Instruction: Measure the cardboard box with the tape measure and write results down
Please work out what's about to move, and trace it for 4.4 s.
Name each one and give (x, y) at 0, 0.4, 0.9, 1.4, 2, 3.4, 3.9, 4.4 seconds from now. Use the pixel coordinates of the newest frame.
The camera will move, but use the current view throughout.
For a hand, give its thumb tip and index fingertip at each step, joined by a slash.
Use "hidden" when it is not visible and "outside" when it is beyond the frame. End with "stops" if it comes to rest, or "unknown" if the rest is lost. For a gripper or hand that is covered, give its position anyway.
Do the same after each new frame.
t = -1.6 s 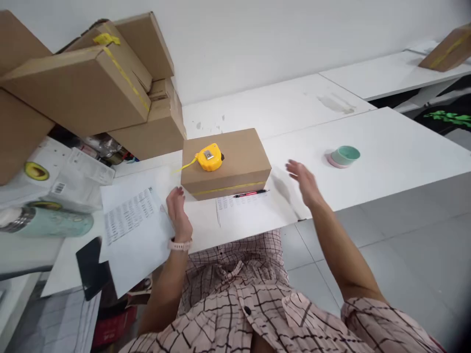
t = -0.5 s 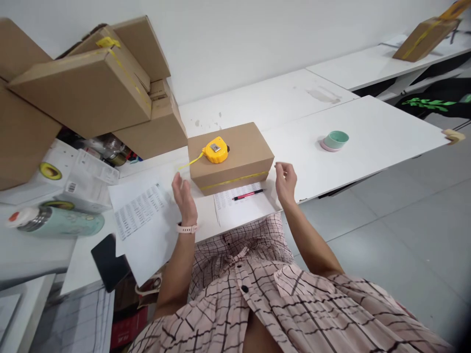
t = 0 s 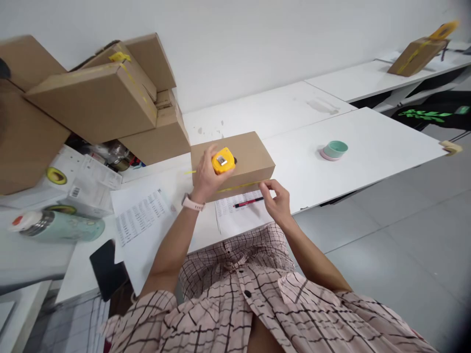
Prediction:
cardboard box with yellow tape: (235, 165) (235, 165) (235, 165) (235, 165) (235, 165) (235, 165) (228, 169) (226, 154)
yellow tape measure: (224, 161) (246, 194) (186, 164) (175, 167) (176, 165) (242, 185) (193, 203) (180, 166)
left hand: (235, 170)/(220, 147) (254, 206)/(239, 174) (179, 158)/(185, 153) (169, 160)/(175, 160) (171, 159)/(176, 159) (245, 177)/(247, 180) (193, 203)/(189, 194) (183, 162)/(178, 157)
right hand: (262, 185)/(257, 186) (260, 193)/(251, 176) (277, 139)/(278, 151) (259, 145)/(263, 150) (258, 145)/(264, 150) (224, 134)/(228, 139) (266, 161)/(266, 150) (244, 118)/(243, 127)

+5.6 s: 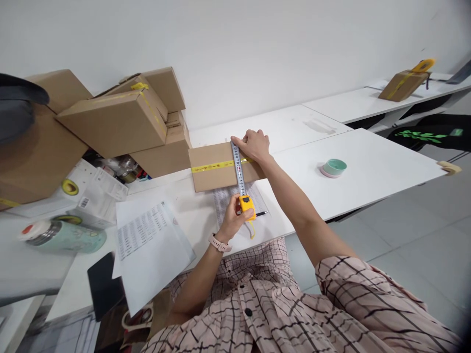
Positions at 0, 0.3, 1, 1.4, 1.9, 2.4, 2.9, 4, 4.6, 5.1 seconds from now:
cardboard box with yellow tape: (227, 166) (227, 165) (229, 179) (221, 177) stops
yellow tape measure: (246, 206) (246, 207) (197, 217) (195, 215) (235, 258) (237, 252) (202, 221) stops
red and black pen: (259, 214) (259, 214) (259, 214) (259, 214) (259, 214) (259, 214) (246, 208) (272, 199) stops
left hand: (253, 210)/(245, 199) (253, 211)/(246, 199) (201, 218)/(193, 207) (201, 215)/(191, 205) (241, 275)/(240, 242) (243, 268)/(233, 230) (210, 228)/(201, 210) (267, 238)/(267, 221) stops
right hand: (232, 137)/(242, 141) (233, 135)/(243, 143) (263, 164)/(260, 163) (252, 166)/(251, 163) (272, 189)/(266, 180) (257, 210)/(259, 202) (261, 202)/(258, 207) (259, 203)/(265, 207) (261, 205)/(267, 209) (262, 206)/(267, 209)

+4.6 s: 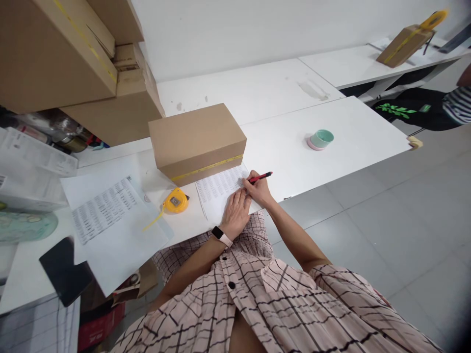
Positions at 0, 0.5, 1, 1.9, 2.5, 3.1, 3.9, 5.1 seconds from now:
yellow tape measure: (176, 201) (176, 201) (176, 201) (176, 201) (176, 201) (176, 201) (179, 202) (110, 155)
red and black pen: (258, 177) (260, 176) (259, 177) (260, 176) (261, 176) (261, 177) (254, 183) (251, 191)
left hand: (249, 210)/(249, 194) (249, 211)/(249, 194) (249, 211)/(249, 194) (249, 211)/(249, 194) (249, 211)/(249, 194) (249, 211)/(249, 195) (188, 205)/(175, 192) (104, 144)/(113, 144)
right hand: (244, 180)/(250, 184) (245, 180)/(251, 184) (245, 181)/(251, 183) (246, 179)/(251, 183) (246, 180)/(252, 183) (247, 180)/(252, 184) (263, 177)/(256, 171) (236, 119)/(240, 117)

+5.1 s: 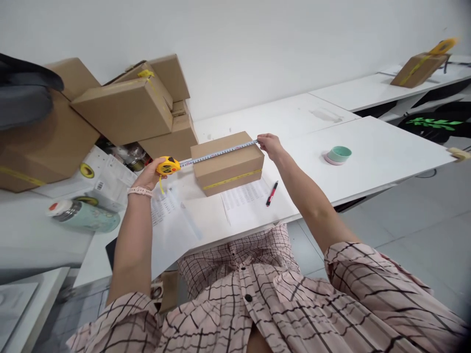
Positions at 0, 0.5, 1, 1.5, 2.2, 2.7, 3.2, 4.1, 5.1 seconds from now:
cardboard box with yellow tape: (227, 164) (227, 164) (227, 164) (227, 164) (227, 164) (225, 155) (222, 152) (223, 153) (224, 167)
yellow tape measure: (168, 167) (178, 162) (211, 200) (242, 187) (195, 197) (188, 170) (237, 195) (245, 203) (247, 226)
left hand: (166, 159)/(169, 160) (179, 156)/(181, 157) (217, 200)/(221, 189) (242, 174)/(246, 179) (204, 196)/(194, 189) (194, 165)/(186, 160) (244, 194)/(240, 188) (253, 206)/(247, 196) (256, 235)/(246, 214)
right hand: (256, 140)/(259, 138) (248, 143)/(254, 147) (243, 128)/(245, 132) (224, 134)/(225, 141) (263, 132)/(257, 140) (244, 125)/(245, 130) (237, 119)/(237, 129) (231, 121)/(236, 127) (274, 161)/(266, 157)

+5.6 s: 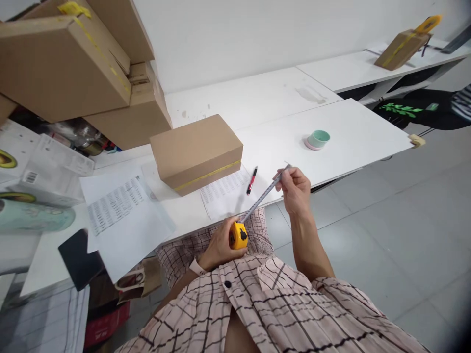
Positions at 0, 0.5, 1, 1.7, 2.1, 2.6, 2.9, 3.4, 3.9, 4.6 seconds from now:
yellow tape measure: (238, 235) (186, 169) (177, 149) stops
red and black pen: (252, 180) (252, 180) (271, 168) (265, 178) stops
left hand: (246, 249)/(240, 217) (206, 184)/(180, 157) (224, 182)/(224, 169) (252, 207)/(253, 193) stops
right hand: (282, 170)/(281, 179) (249, 174)/(257, 176) (266, 173)/(264, 167) (247, 178)/(252, 179) (248, 178)/(255, 183) stops

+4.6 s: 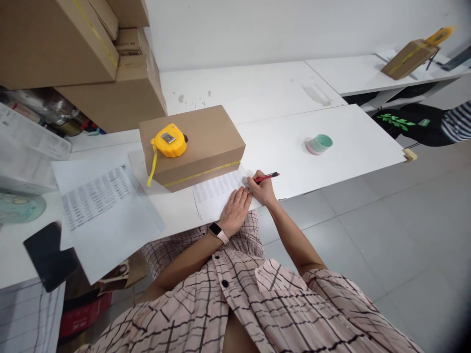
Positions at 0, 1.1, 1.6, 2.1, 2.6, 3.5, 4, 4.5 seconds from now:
yellow tape measure: (171, 140) (171, 140) (171, 140) (171, 137) (192, 157) (117, 150) (136, 172) (197, 188)
red and black pen: (264, 177) (265, 178) (255, 181) (255, 190) (255, 190) (255, 190) (255, 190) hidden
right hand: (249, 178)/(256, 184) (250, 176)/(258, 182) (262, 175)/(254, 171) (271, 169)/(265, 161) (204, 140)/(209, 153) (220, 125)/(228, 132) (225, 103)/(232, 118) (178, 107)/(187, 118)

